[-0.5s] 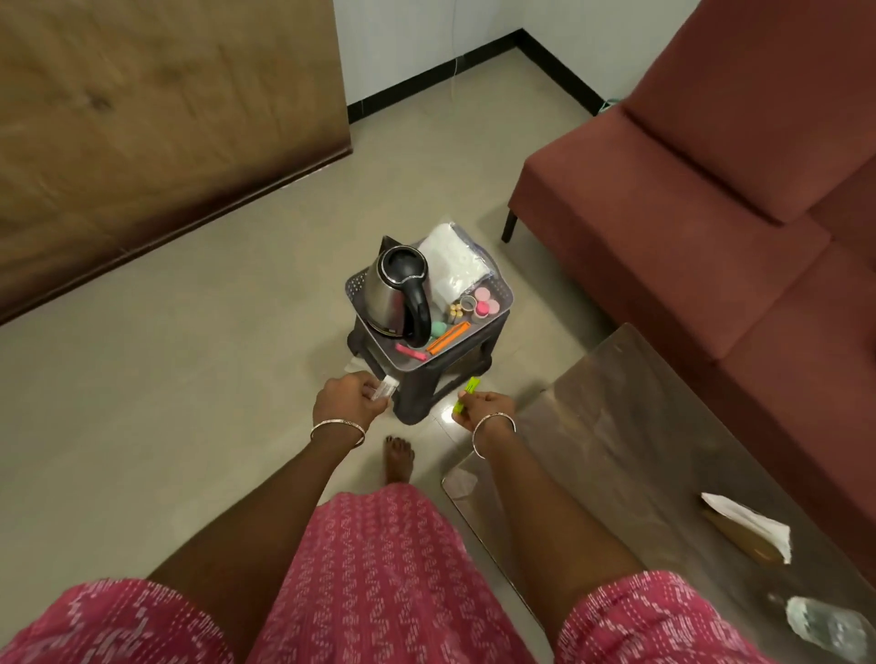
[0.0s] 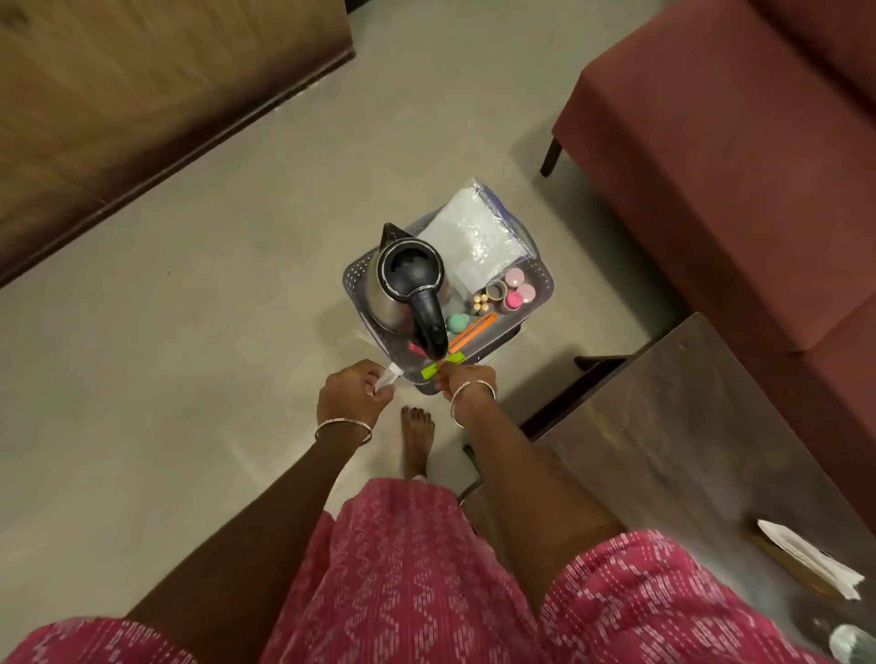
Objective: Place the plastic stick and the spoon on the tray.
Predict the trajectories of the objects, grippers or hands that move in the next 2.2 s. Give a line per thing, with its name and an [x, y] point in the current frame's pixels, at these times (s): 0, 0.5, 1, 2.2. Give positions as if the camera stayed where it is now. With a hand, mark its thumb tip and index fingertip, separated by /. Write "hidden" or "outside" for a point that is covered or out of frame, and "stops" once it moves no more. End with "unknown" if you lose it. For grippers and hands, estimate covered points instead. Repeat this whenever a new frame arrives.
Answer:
neon green plastic stick: [442, 366] [422, 361] stops
small clear-white plastic spoon: [387, 376] [401, 369] [439, 387] [473, 334]
left hand: [394, 390]/[386, 379] [407, 382]/[400, 369] [445, 397]/[439, 381] [405, 368]/[411, 366]
right hand: [437, 375]/[445, 375] [435, 375]/[438, 379] [445, 387]/[446, 383] [492, 328]/[487, 328]

